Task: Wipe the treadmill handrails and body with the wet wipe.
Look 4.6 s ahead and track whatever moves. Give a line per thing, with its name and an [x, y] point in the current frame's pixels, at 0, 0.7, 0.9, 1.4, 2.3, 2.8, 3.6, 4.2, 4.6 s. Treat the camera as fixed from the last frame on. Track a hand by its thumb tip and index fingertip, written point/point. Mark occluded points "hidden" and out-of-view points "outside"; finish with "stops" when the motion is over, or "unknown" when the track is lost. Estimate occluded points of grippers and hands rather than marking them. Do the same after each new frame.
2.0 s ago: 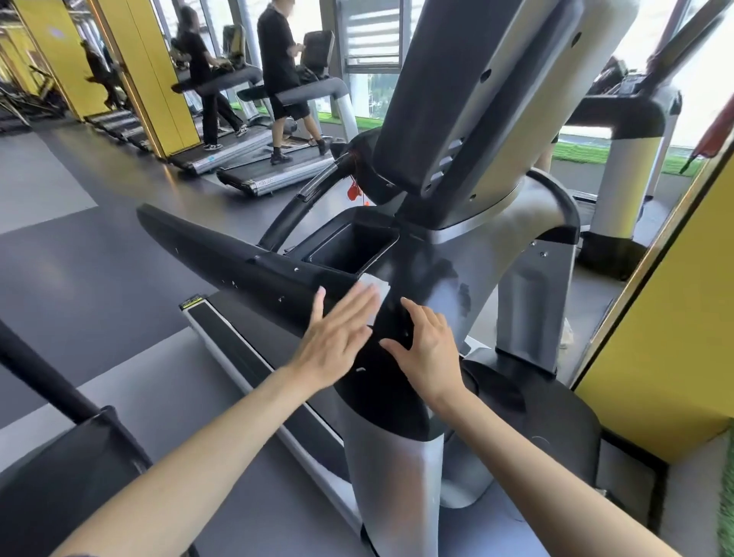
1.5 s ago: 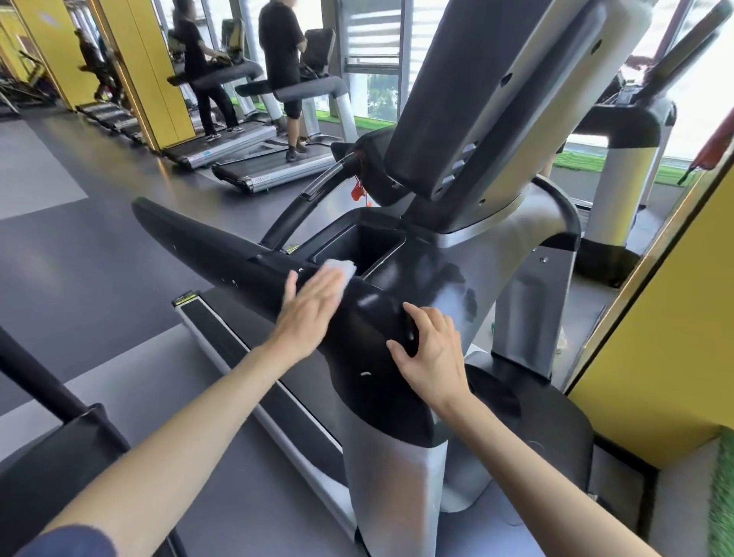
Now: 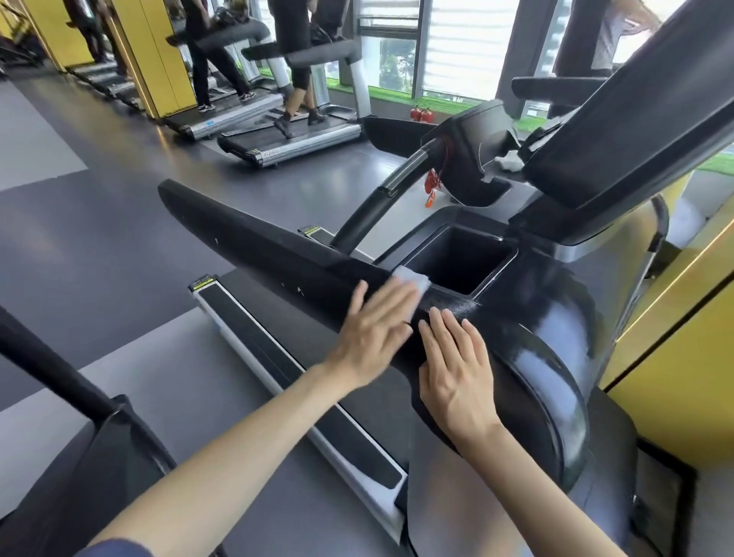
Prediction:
white wet wipe: [409, 287] [398, 277] [502, 318] [570, 469] [488, 462] [442, 436] [483, 415] [475, 403] [466, 396]
left hand: [407, 313]/[415, 286] [405, 290]/[411, 267] [515, 348]/[508, 317] [547, 510]/[578, 475] [543, 499]/[481, 455] [465, 453]/[436, 427] [510, 446]/[474, 405] [491, 434]/[467, 392] [485, 432]/[455, 385]
right hand: [441, 348]/[432, 319] [550, 410]/[535, 374] [586, 429]/[569, 392] [612, 484]/[596, 443] [553, 471]/[594, 425] [542, 459]/[593, 422] [541, 458]/[587, 419] [545, 464]/[586, 418] [545, 464]/[589, 420]

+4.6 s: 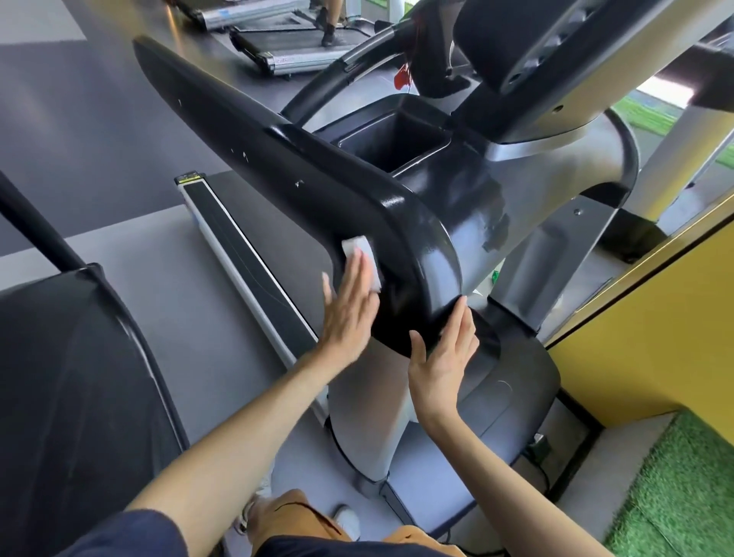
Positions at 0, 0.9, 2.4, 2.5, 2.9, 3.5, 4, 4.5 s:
white wet wipe: [361, 258] [392, 221] [264, 158] [276, 161] [268, 162] [323, 194] [320, 212] [325, 179]
left hand: [367, 287]/[357, 251] [386, 259]/[395, 218] [278, 183]/[271, 158] [298, 191]/[284, 162] [284, 186]/[276, 167] [333, 244]/[323, 197] [303, 264]/[311, 205] [299, 231]/[320, 173]
right hand: [418, 330]/[463, 297] [428, 313]/[481, 281] [340, 239]/[346, 194] [329, 238]/[338, 195] [333, 228]/[333, 181] [331, 211]/[336, 185] [335, 207]/[335, 189] [335, 194]/[332, 188]

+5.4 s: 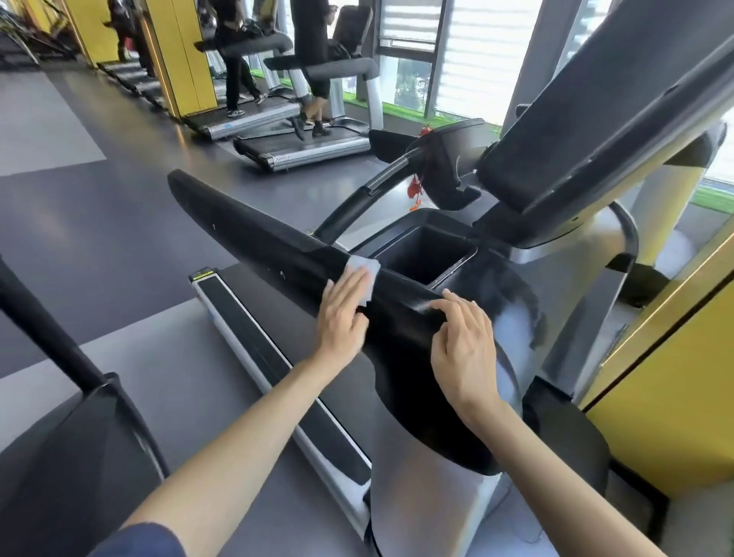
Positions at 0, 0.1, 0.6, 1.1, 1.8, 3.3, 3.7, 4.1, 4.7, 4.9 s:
white wet wipe: [362, 274] [397, 295] [511, 394] [513, 472] [356, 476] [408, 169] [399, 191] [379, 209] [325, 185] [297, 210]
left hand: [352, 315]/[364, 273] [396, 333]/[401, 294] [496, 439]/[519, 411] [482, 502]/[503, 477] [340, 435]/[331, 427] [410, 155]/[420, 147] [400, 187]/[418, 178] [365, 216]/[400, 200] [325, 185]/[331, 178] [291, 199]/[287, 190]
right hand: [453, 334]/[437, 308] [459, 332]/[443, 307] [528, 388]/[518, 384] [522, 468]/[516, 471] [371, 459]/[376, 467] [407, 186]/[413, 167] [382, 193]/[406, 199] [380, 217]/[371, 215] [333, 206]/[329, 214] [307, 209]/[322, 219]

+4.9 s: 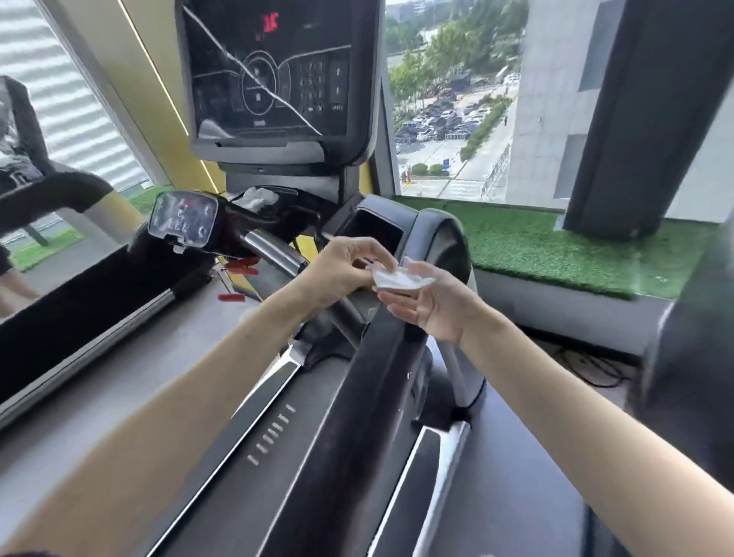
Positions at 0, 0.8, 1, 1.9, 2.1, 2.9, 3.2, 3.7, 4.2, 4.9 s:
white wet wipe: [399, 279] [420, 295] [436, 287] [448, 295] [446, 299] [441, 314] [439, 322] [436, 337] [409, 413] [413, 406]
left hand: [389, 282]/[394, 270] [388, 285]/[424, 283] [420, 265]/[441, 248] [443, 319]/[435, 311] [447, 298]/[441, 298] [425, 331]/[411, 332] [421, 372]/[407, 366] [427, 338]/[415, 341] [402, 414]/[395, 423] [393, 405]/[373, 404]
right hand: [401, 264]/[384, 276] [447, 278]/[433, 275] [444, 294]/[445, 284] [427, 392]/[413, 353] [428, 390]/[411, 355] [422, 425]/[394, 390] [422, 432]/[401, 396] [376, 441]/[401, 420] [362, 465]/[394, 434] [357, 467]/[393, 435]

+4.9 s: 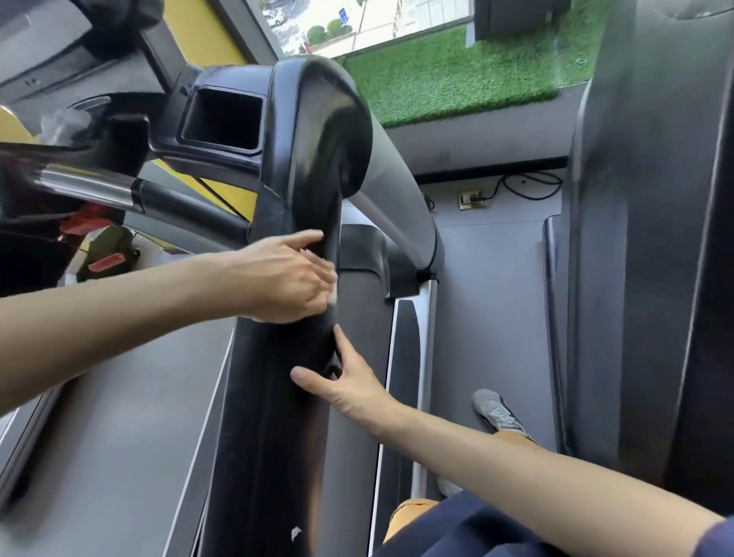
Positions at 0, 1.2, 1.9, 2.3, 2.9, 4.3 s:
white wet wipe: [333, 289] [309, 191] [322, 298] [328, 302] hidden hidden
left hand: [308, 298]/[293, 305] [293, 212]/[296, 218] [301, 312]/[306, 308] [296, 312]/[287, 315] [322, 300]/[314, 295] [347, 371]/[326, 360]
right hand: [284, 372]/[332, 324] [289, 369]/[335, 322] [286, 370]/[332, 324] [285, 372]/[322, 327] [294, 373]/[321, 333] [314, 385]/[308, 383]

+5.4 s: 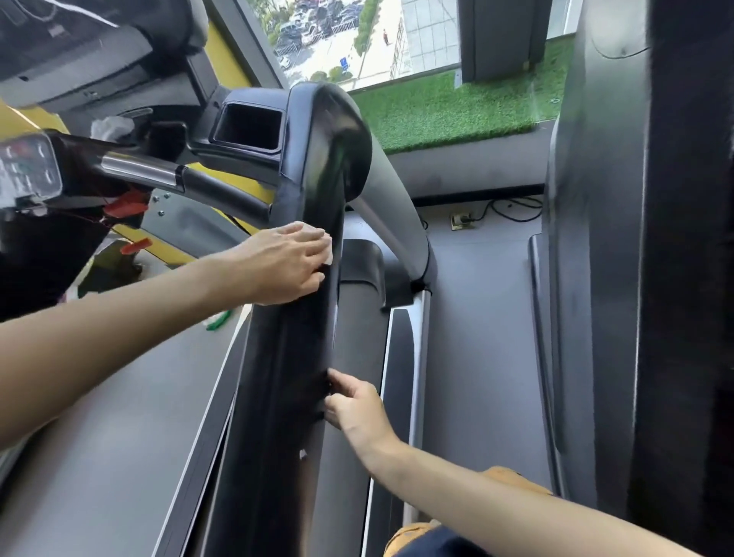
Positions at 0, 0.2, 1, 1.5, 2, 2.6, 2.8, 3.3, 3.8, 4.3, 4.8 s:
white wet wipe: [323, 247] [329, 348] [326, 358] hidden hidden hidden hidden hidden hidden [320, 374] [311, 431]
left hand: [323, 267]/[317, 258] [323, 354]/[318, 354] [323, 387]/[313, 380] [332, 329]/[326, 322] [335, 293]/[335, 301] [336, 327]/[337, 333] [322, 355]/[323, 360] [325, 327]/[321, 336] [349, 381]/[320, 366] [328, 393]/[326, 381] [312, 463]/[329, 425]
right hand: [323, 410]/[308, 377] [322, 412]/[302, 379] [330, 421]/[312, 380] [324, 427]/[313, 382] [329, 425]/[307, 385] [331, 427]/[314, 390] [333, 445]/[313, 405] [322, 475]/[317, 429] [280, 529]/[311, 468] outside/[314, 474] outside/[315, 470]

